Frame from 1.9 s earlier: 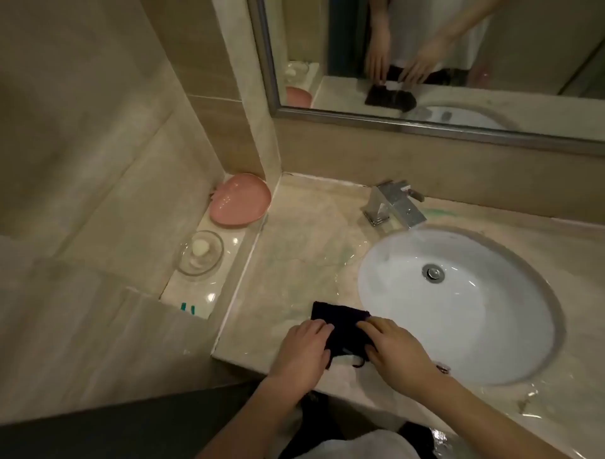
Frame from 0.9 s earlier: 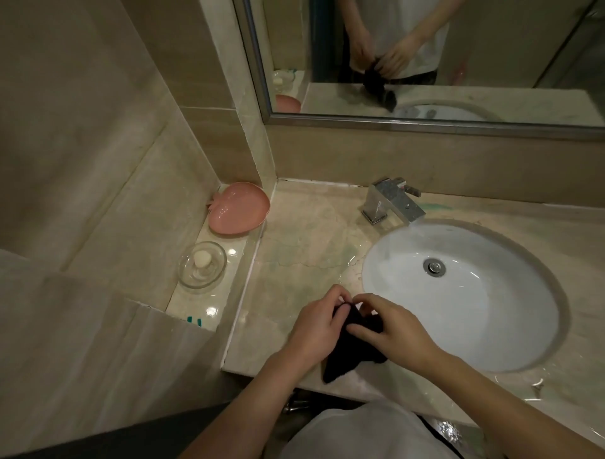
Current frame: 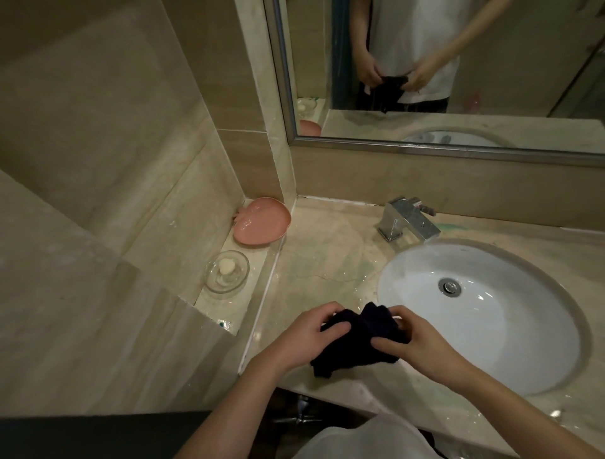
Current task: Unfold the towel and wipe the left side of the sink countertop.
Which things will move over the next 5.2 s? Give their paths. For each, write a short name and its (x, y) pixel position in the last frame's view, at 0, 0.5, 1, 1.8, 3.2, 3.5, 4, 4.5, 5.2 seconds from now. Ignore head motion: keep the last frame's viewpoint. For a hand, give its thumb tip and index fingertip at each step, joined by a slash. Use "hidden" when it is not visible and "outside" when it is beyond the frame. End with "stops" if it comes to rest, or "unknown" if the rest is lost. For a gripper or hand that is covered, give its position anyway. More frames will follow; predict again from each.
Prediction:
small black towel: (359, 341) (325, 333) (314, 313) (366, 289) (313, 218) (344, 234) (349, 280) (289, 267) (342, 324)
left hand: (348, 321)/(352, 322) (305, 316)/(303, 303) (320, 309)/(294, 287) (376, 271)/(377, 276) (331, 212)/(327, 198) (368, 232)/(368, 220) (369, 272)/(372, 261) (307, 268)/(297, 250) (339, 322)/(342, 302)
right hand: (371, 342)/(375, 321) (354, 334)/(356, 314) (365, 345)/(358, 332) (401, 339)/(393, 338) (384, 313)/(381, 317) (384, 310)/(381, 318) (382, 318)/(382, 316) (383, 313)/(380, 314) (419, 341)/(408, 326)

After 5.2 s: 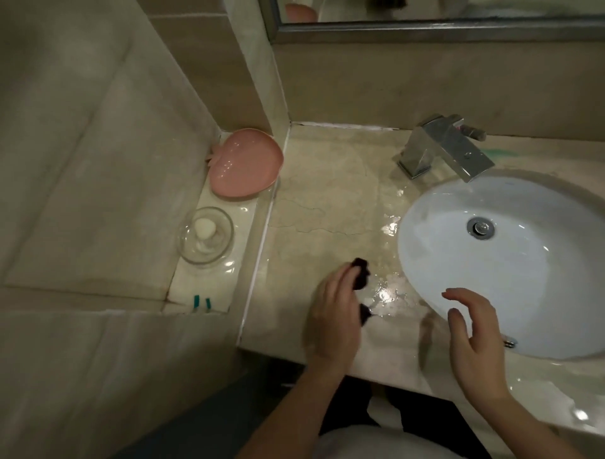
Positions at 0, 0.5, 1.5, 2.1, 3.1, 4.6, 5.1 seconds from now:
small black towel: (355, 293) (303, 314) (412, 342) (463, 331) (400, 364) outside outside
left hand: (352, 291)/(355, 266) (338, 312)/(320, 285) (385, 361)/(393, 342) (450, 339)/(455, 326) (390, 388)/(381, 356) (541, 380)/(543, 355) (567, 357)/(555, 350)
right hand: (456, 314)/(442, 295) (421, 332)/(405, 321) (401, 371)/(402, 341) (476, 345)/(471, 321) (410, 395)/(408, 374) outside outside

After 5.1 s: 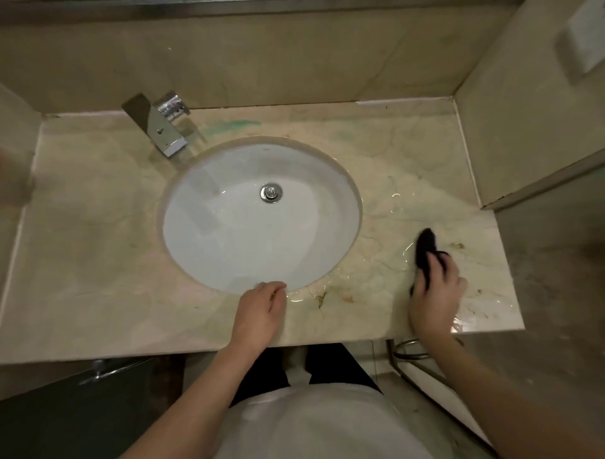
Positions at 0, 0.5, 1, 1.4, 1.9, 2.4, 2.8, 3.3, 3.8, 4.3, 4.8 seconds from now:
small black towel: (427, 259) (310, 252) (437, 290) (294, 276) (400, 302) (277, 275) (412, 264) (432, 224) (387, 209) (428, 142) (383, 158)
left hand: (279, 288)/(284, 285) (261, 282)/(268, 277) (269, 288)/(280, 288) (264, 281)/(275, 279) (268, 280)/(278, 278) (259, 288)/(273, 290) (301, 282)/(310, 270) (342, 272)/(343, 259) (333, 251)/(340, 247) (346, 224)/(358, 233) (344, 222)/(359, 229)
right hand: (423, 275)/(430, 260) (314, 250)/(315, 236) (427, 301)/(440, 290) (289, 276)/(301, 263) (398, 303)/(413, 293) (281, 273)/(281, 259) (413, 267)/(419, 249) (428, 241)/(433, 224) (390, 204)/(388, 189) (432, 160)/(431, 147) (390, 147)/(384, 135)

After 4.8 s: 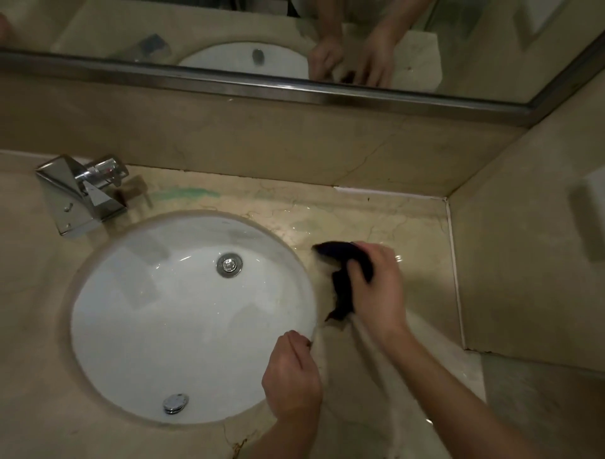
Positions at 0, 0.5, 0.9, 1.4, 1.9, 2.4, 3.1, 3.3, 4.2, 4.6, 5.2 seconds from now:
small black towel: (346, 273) (339, 205) (314, 250) (328, 209) (231, 215) (260, 198) (150, 203) (149, 248) (131, 304) outside (97, 240)
left hand: (289, 341)/(307, 352) (292, 339)/(306, 352) (290, 340)/(308, 350) (115, 322)/(95, 305) (90, 321)/(58, 295) (79, 317)/(61, 293) (78, 318)/(59, 293) (75, 317)/(57, 292) (58, 319)/(62, 294) outside outside
right hand: (357, 261)/(351, 245) (338, 224)/(340, 206) (318, 239)/(310, 226) (323, 210)/(333, 196) (234, 226)/(228, 215) (255, 197)/(261, 184) (151, 205)/(141, 199) (145, 241)/(132, 238) (132, 291)/(125, 280) outside (104, 254)/(97, 239)

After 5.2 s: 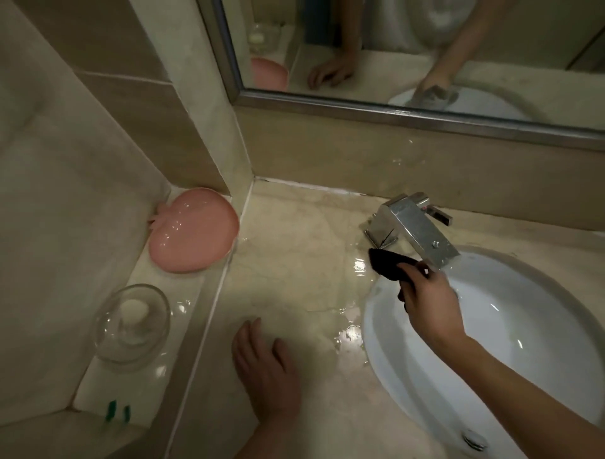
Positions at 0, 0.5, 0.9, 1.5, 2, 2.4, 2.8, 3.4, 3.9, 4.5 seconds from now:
small black towel: (397, 270) (230, 340) (365, 321) (296, 397) (316, 409) (359, 432) (456, 438) (550, 422) outside (539, 458)
left hand: (275, 343)/(259, 324) (215, 378)/(203, 359) (238, 379)/(216, 358) (266, 427)/(258, 397) (280, 438)/(284, 414) outside/(323, 458) outside outside outside outside
right hand: (409, 284)/(396, 269) (228, 393)/(220, 354) (370, 352)/(366, 320) (304, 450)/(293, 409) (318, 439)/(315, 402) outside/(360, 442) outside/(451, 436) (554, 427)/(540, 402) outside outside/(542, 436)

